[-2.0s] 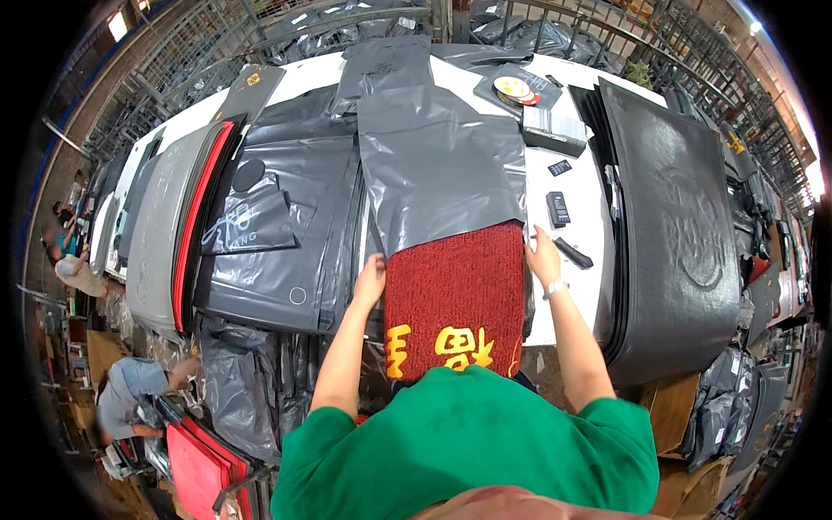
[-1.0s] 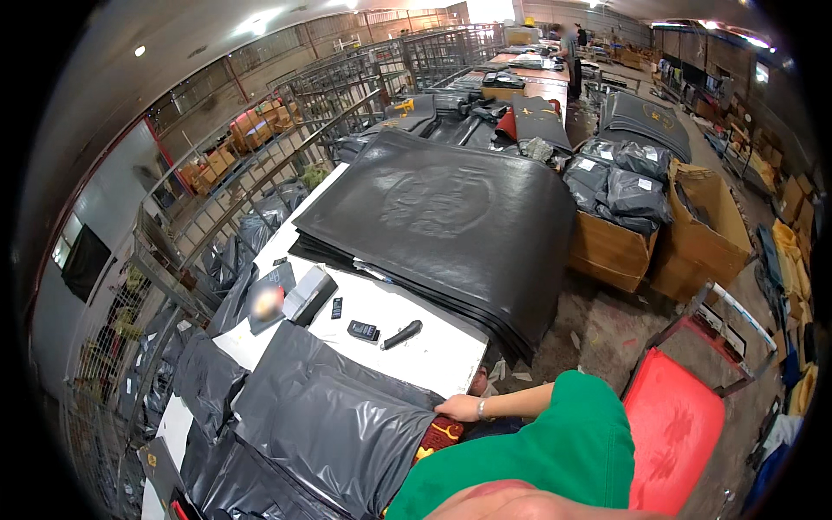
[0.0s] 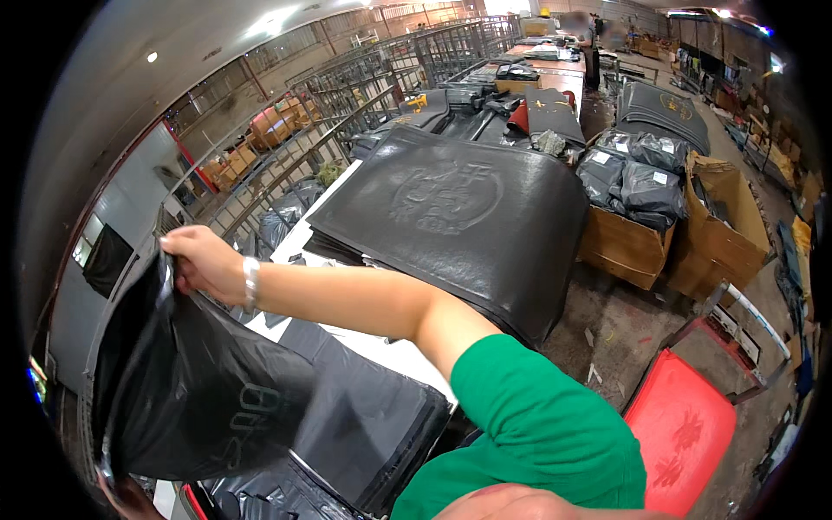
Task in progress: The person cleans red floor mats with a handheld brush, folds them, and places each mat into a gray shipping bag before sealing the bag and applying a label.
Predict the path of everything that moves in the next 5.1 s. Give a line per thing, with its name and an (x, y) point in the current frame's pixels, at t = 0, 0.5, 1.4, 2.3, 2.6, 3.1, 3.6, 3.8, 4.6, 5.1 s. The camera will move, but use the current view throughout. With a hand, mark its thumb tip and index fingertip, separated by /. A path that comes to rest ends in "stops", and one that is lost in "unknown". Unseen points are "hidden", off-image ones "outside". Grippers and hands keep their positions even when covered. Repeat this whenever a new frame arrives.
gray plastic shipping bag: (195, 383) (319, 424) (323, 445) (320, 440) (311, 436) (331, 441) (341, 434) (341, 437) (322, 444) (322, 444)
white shipping label: hidden hidden hidden hidden hidden hidden (441, 341) (460, 357) (370, 398) (363, 417)
left hand: (103, 467)/(93, 457) (320, 518)/(311, 515) (434, 466)/(437, 467) (367, 512)/(363, 492) (338, 512)/(341, 516) (364, 497)/(345, 504) (351, 486)/(337, 498) (353, 488)/(339, 500) (397, 442)/(393, 432) (382, 452)/(385, 450)
right hand: (166, 244)/(172, 258) (412, 410)/(420, 414) (449, 407)/(449, 407) (422, 392)/(399, 421) (365, 366)/(366, 373) (386, 394)/(386, 385) (448, 366)/(438, 346) (485, 383)/(469, 371) (403, 422)/(383, 424) (392, 441)/(377, 441)

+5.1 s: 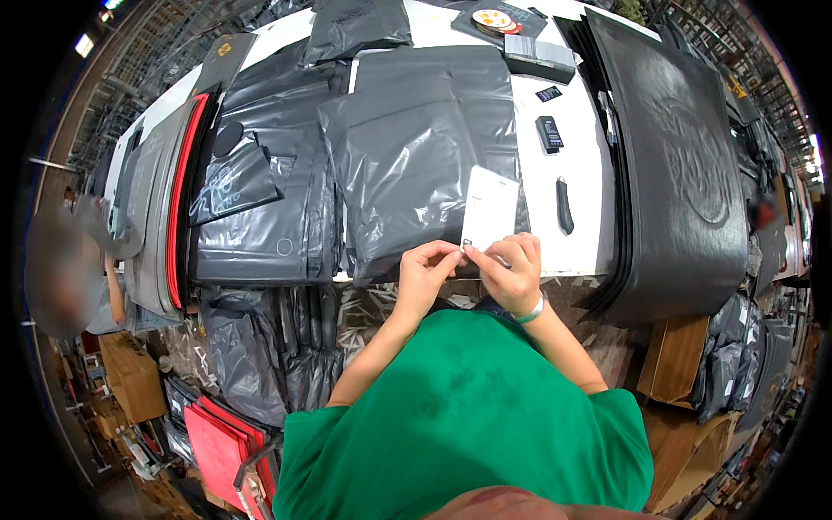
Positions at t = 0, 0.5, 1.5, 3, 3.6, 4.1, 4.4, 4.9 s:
gray plastic shipping bag: (406, 169) (406, 169) (451, 88) hidden hidden hidden hidden hidden
white shipping label: (490, 211) (481, 146) (476, 161) hidden hidden hidden hidden hidden
red floor mat with gold characters and black backing: (682, 169) (682, 169) (682, 169) (686, 220) (697, 185) (679, 174) (681, 169) (683, 167)
white shipping label: hidden hidden hidden hidden (639, 105) (617, 105) (613, 103) (609, 117)
left hand: (459, 255)/(462, 255) (297, 284)/(303, 288) (434, 78)/(429, 45) (592, 309)/(581, 310) (639, 181)/(639, 186) (598, 107)/(593, 103) (594, 100)/(587, 90) (578, 104)/(576, 101)
right hand: (484, 263)/(477, 249) (480, 179)/(478, 178) (454, 216)/(465, 192) (624, 360)/(628, 350) (695, 322)/(694, 321) (705, 335)/(704, 336) (705, 321)/(703, 321) (697, 324)/(694, 324)

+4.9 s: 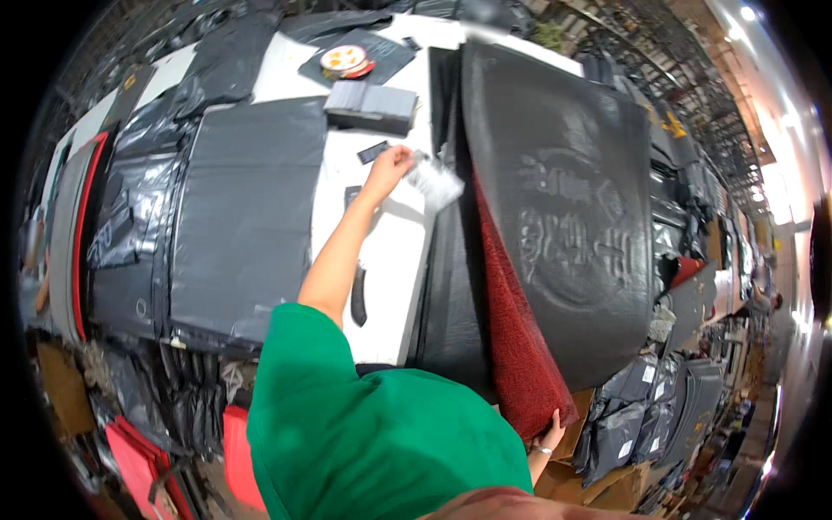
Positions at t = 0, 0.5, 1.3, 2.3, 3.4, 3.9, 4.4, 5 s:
black utility knife: (358, 296) (359, 288) (387, 262) stops
red floor mat with gold characters and black backing: (562, 227) (559, 237) (545, 244) (575, 314) (561, 263) (580, 362) (541, 288) (547, 293)
white shipping label: (434, 182) (398, 253) (398, 253) (398, 253) (398, 253) (398, 253) (398, 253) hidden
small black card: hidden (353, 206) (356, 205) (646, 341) hidden hidden hidden hidden
left hand: (410, 162)/(409, 158) (363, 294)/(349, 277) (348, 226)/(358, 211) (436, 343)/(467, 354) (549, 263)/(563, 250) (491, 417)/(509, 388) (495, 325)/(481, 334) (516, 250)/(533, 246)
right hand: (558, 409)/(560, 404) (556, 403)/(558, 398) (547, 409)/(550, 404) (519, 480)/(527, 475) (491, 411)/(475, 403) (651, 500)/(663, 483) (573, 358)/(577, 351) (590, 389)/(585, 382)

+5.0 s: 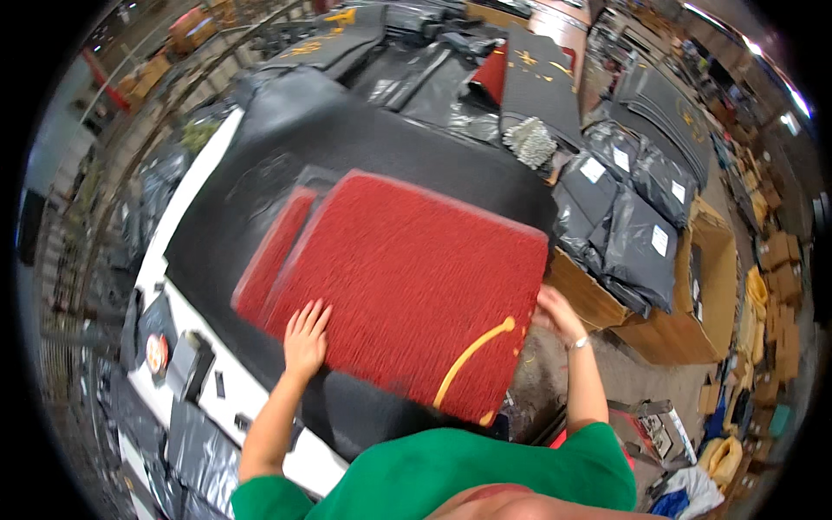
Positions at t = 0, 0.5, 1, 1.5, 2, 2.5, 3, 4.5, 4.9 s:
gray fluffy handheld brush: (529, 140) (524, 147) (335, 169) (603, 268) (396, 194) (515, 191) (387, 162) (382, 147) (271, 234)
left hand: (324, 331)/(329, 309) (321, 357)/(324, 338) (316, 347)/(317, 329) (317, 343)/(320, 322) (310, 336)/(312, 314) (319, 344)/(324, 322) (331, 345)/(338, 322) (329, 340)/(335, 315) (331, 337)/(317, 315)
right hand: (539, 296)/(534, 287) (512, 160)/(523, 150) (336, 182)/(332, 181) (606, 265)/(607, 264) (399, 206)/(398, 205) (534, 210)/(529, 206) (394, 163)/(395, 163) (366, 152)/(372, 147) (287, 225)/(290, 223)

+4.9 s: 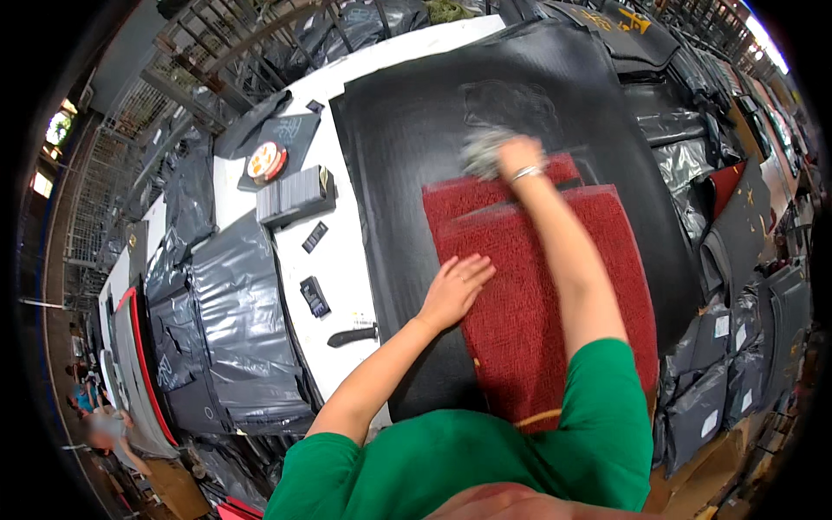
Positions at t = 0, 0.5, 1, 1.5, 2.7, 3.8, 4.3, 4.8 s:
red floor mat with gold characters and black backing: (539, 292) (540, 304) (574, 293) (532, 247) (542, 283) (542, 283) (545, 289) (575, 303)
gray fluffy handheld brush: (489, 152) (614, 461) (533, 420) (650, 431) (560, 174) (687, 268) (669, 363) (540, 409)
left hand: (478, 288)/(487, 261) (464, 240)/(450, 228) (686, 3)/outside (555, 375)/(585, 368) (489, 176)/(487, 156) (594, 221)/(601, 212) (645, 297)/(651, 271) (642, 283)/(650, 261)
right hand: (509, 159)/(511, 158) (620, 457)/(623, 449) (538, 427)/(541, 417) (654, 442)/(651, 435) (569, 183)/(568, 184) (691, 277)/(689, 274) (658, 368)/(661, 354) (543, 411)/(542, 406)

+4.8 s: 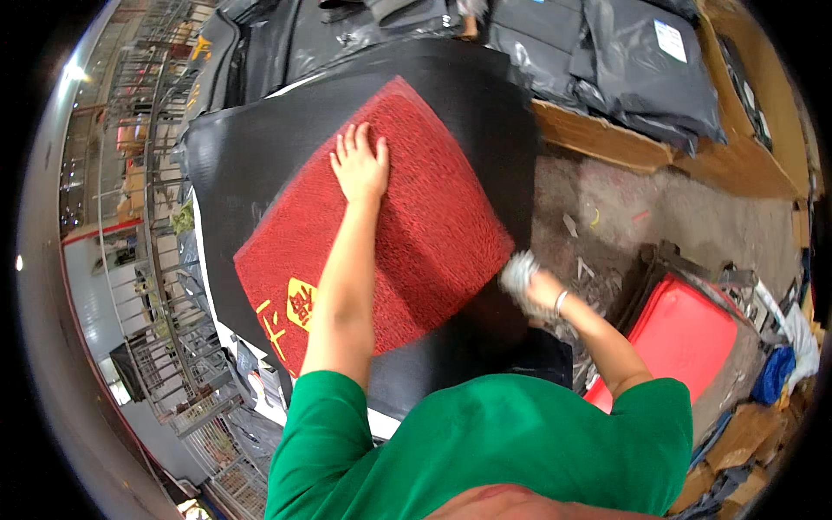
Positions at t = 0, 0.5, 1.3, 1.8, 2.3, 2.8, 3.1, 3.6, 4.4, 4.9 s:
red floor mat with gold characters and black backing: (377, 234) (374, 235) (336, 279) (133, 314) (367, 289) (344, 314) (341, 311) (362, 329) (365, 274) (427, 353)
left hand: (382, 140)/(362, 124) (457, 284)/(460, 243) (438, 283)/(423, 263) (121, 416)/(109, 392) (336, 341)/(337, 336) (287, 358)/(280, 359) (309, 353)/(301, 352) (418, 338)/(431, 314) (344, 299)/(345, 296) (444, 412)/(424, 384)
right hand: (525, 279)/(524, 272) (515, 266)/(516, 255) (600, 251)/(599, 235) (507, 263)/(505, 226) (507, 254)/(503, 239) (499, 277)/(498, 258) (461, 295)/(472, 270) (362, 364)/(363, 322) (451, 284)/(467, 252) (456, 316)/(454, 285)

